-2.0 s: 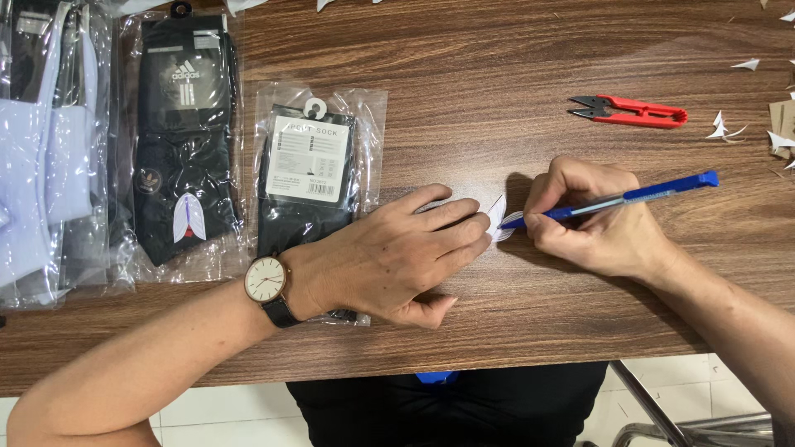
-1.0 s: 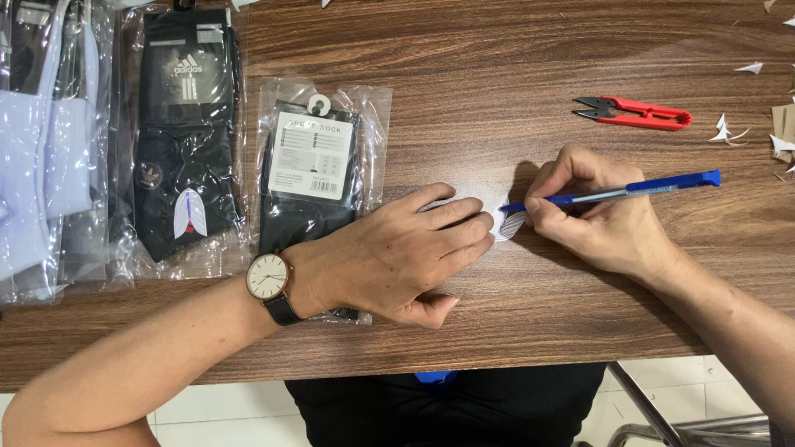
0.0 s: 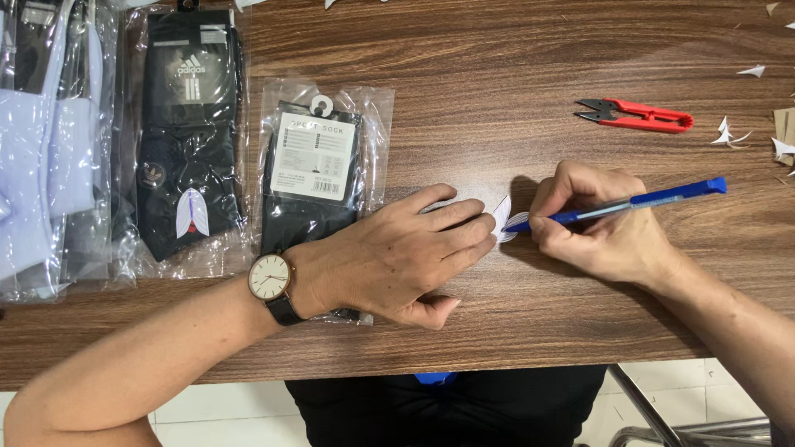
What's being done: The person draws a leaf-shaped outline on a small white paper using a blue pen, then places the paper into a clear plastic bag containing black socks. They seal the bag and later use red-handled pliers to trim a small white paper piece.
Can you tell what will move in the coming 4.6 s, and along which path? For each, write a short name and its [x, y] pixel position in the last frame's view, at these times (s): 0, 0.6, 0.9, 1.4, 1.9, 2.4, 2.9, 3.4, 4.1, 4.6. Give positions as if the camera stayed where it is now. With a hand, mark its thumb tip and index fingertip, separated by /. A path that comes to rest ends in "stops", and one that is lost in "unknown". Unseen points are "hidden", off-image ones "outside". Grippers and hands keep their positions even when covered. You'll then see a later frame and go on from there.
blue ballpoint pen: [615, 207] [606, 205] [606, 202] [607, 209] [612, 211] [612, 208] [600, 216] [604, 205] [610, 213] [598, 217]
left hand: [457, 304]/[485, 242] [455, 305]/[483, 242] [455, 305]/[482, 243] [458, 306]/[477, 247] [458, 301]/[477, 245] [457, 305]/[476, 246] [457, 309]/[473, 251] [455, 306]/[474, 245] [455, 304]/[464, 251] [453, 305]/[464, 250]
right hand: [540, 225]/[552, 222] [532, 223]/[546, 220] [529, 214]/[542, 210] [536, 228]/[548, 223] [535, 227]/[549, 226] [538, 227]/[551, 224] [529, 233]/[539, 230] [528, 218]/[543, 215] [534, 229]/[548, 224] [527, 234]/[539, 229]

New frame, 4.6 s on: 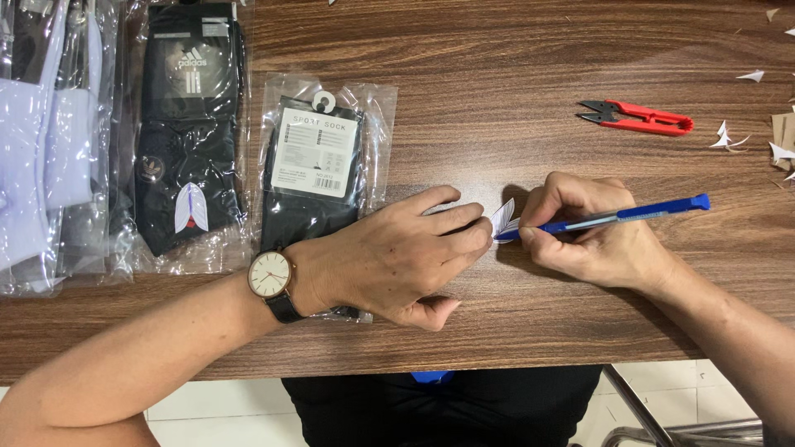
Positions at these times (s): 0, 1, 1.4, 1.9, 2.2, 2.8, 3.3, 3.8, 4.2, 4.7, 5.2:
blue ballpoint pen: [601, 220] [612, 218] [600, 222] [601, 215] [601, 219] [627, 194] [603, 209] [605, 212] stops
left hand: [454, 307]/[466, 251] [453, 304]/[457, 255] [452, 307]/[451, 259] [451, 304]/[463, 251] [451, 307]/[461, 254] [457, 309]/[493, 249] [458, 303]/[491, 240] [454, 302]/[474, 251] [455, 305]/[468, 252] stops
right hand: [528, 236]/[541, 231] [533, 235]/[547, 229] [525, 236]/[540, 233] [526, 228]/[539, 220] [529, 233]/[542, 228] [555, 205]/[561, 194] [529, 225]/[544, 218] [529, 224]/[544, 219] [531, 226]/[545, 221] [529, 232]/[545, 227] [528, 233]/[544, 228]

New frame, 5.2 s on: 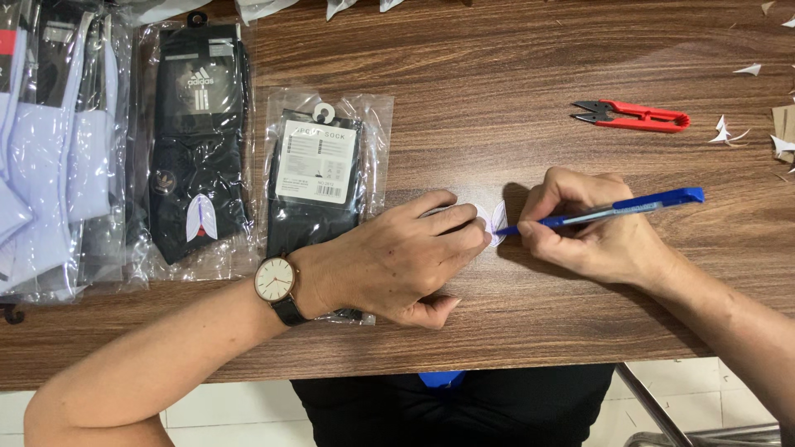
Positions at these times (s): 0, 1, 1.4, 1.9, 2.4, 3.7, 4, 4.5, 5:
blue ballpoint pen: [599, 214] [598, 223] [596, 224] [598, 213] [599, 215] [597, 225] [597, 215] [623, 182] [535, 163]
white leaf-shaped paper cutout: [492, 223] [492, 223] [491, 223] [492, 225] [492, 225] [493, 224] [492, 225] [495, 230] [464, 254]
left hand: [454, 304]/[465, 253] [452, 306]/[458, 257] [452, 306]/[465, 253] [451, 304]/[467, 251] [453, 305]/[456, 259] [452, 304]/[460, 256] [450, 305]/[466, 251] [450, 300]/[469, 247] [425, 272]/[449, 234]
right hand: [524, 233]/[540, 227] [522, 243]/[543, 238] [520, 245]/[541, 240] [526, 225]/[540, 219] [525, 231]/[540, 226] [521, 245]/[542, 238] [524, 227]/[540, 219] [559, 177]/[568, 166] [509, 222]/[494, 203]

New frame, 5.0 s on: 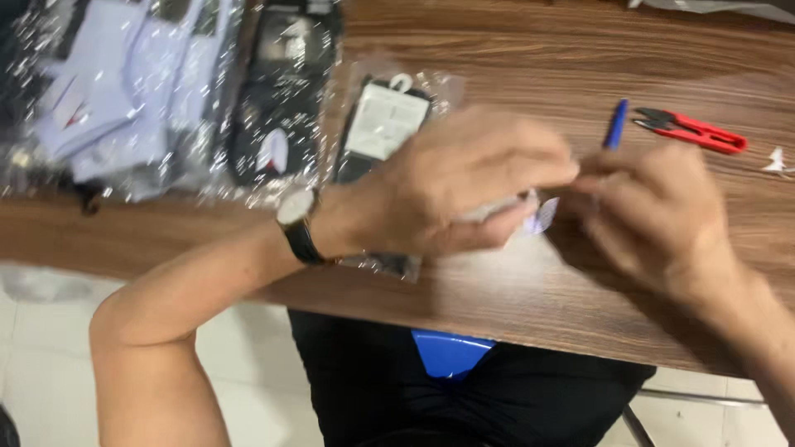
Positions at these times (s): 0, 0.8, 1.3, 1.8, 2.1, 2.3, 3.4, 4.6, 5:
white leaf-shaped paper cutout: [538, 217] [538, 217] [538, 217] [538, 217] [538, 217] [538, 217] [538, 217] [534, 342] [424, 326]
clear bag of black socks with white label: [388, 164] [369, 181] [354, 100] [398, 96] [386, 96] [386, 91] [456, 86] [403, 134] [409, 134]
left hand: [516, 206]/[545, 175] [265, 299]/[250, 285] [125, 121]/[51, 90] [251, 172]/[69, 105] [256, 198]/[114, 133] [213, 159]/[175, 135] [183, 239]/[210, 224] [378, 297]/[373, 283] [400, 290]/[392, 279]
right hand: [575, 202]/[566, 181] [440, 225]/[427, 145] [473, 201]/[466, 185] [487, 241]/[494, 249] [459, 260]/[475, 263] [454, 266]/[464, 258] [589, 115]/[607, 95] [542, 391]/[532, 377] [467, 381]/[440, 362]

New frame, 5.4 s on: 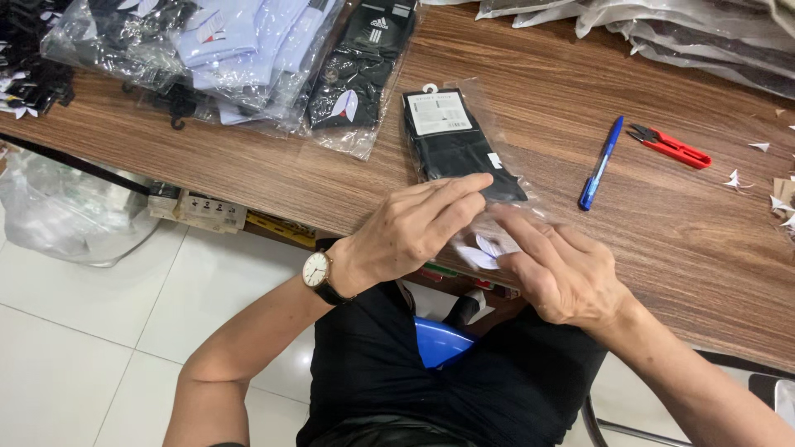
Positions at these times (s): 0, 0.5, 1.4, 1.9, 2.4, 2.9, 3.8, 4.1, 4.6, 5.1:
white leaf-shaped paper cutout: [482, 253] [504, 245] [494, 191] [491, 190] [499, 206] [523, 237] outside [694, 255] [619, 208] [584, 129]
clear bag of black socks with white label: [460, 155] [461, 155] [461, 156] [468, 166] [475, 171] [475, 198] [489, 213] [475, 153] [457, 122] [467, 111]
left hand: [467, 217]/[472, 198] [481, 211]/[480, 196] [494, 247]/[490, 242] [502, 268]/[492, 267] [427, 139]/[400, 79] [427, 142]/[420, 120] [495, 146]/[517, 106] [498, 144]/[498, 68] [441, 200]/[436, 193] [445, 169]/[427, 164]
right hand: [505, 255]/[516, 247] [518, 254]/[535, 250] [515, 234]/[514, 216] [518, 240]/[517, 230] [532, 237]/[518, 226] [537, 249]/[529, 239] outside [691, 263]/[693, 264] [624, 208]/[600, 207] [583, 139]/[557, 133]

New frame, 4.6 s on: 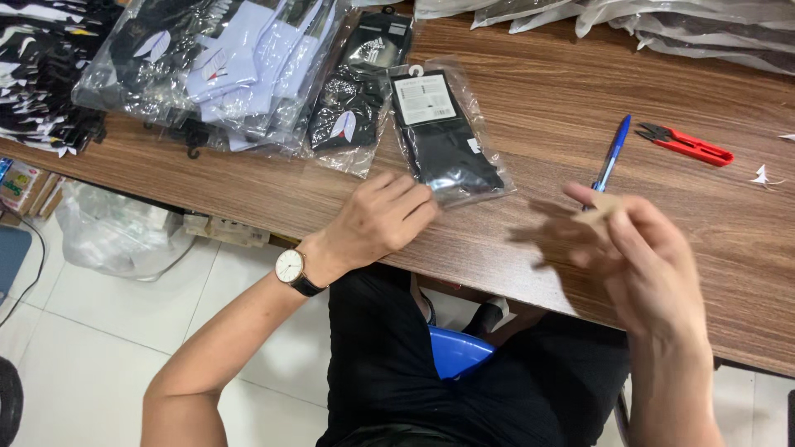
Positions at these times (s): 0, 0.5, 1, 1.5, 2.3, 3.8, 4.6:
white leaf-shaped paper cutout: [599, 215] [555, 140] [522, 151] [537, 153] [494, 156] hidden [513, 186]
clear bag of black socks with white label: [445, 137] [453, 126] [452, 115] [459, 116] [474, 113] [474, 137] [478, 142]
left hand: [434, 212]/[428, 205] [432, 182]/[413, 179] [436, 161]/[419, 153] [443, 168]/[452, 139] [489, 155]/[497, 121] [494, 189]/[514, 149] [495, 197]/[521, 155]
right hand: [615, 213]/[591, 213] [564, 148]/[539, 143] [541, 157]/[516, 158] [546, 149]/[513, 155] [512, 184]/[499, 164] [524, 181]/[529, 177] [526, 191]/[537, 191]

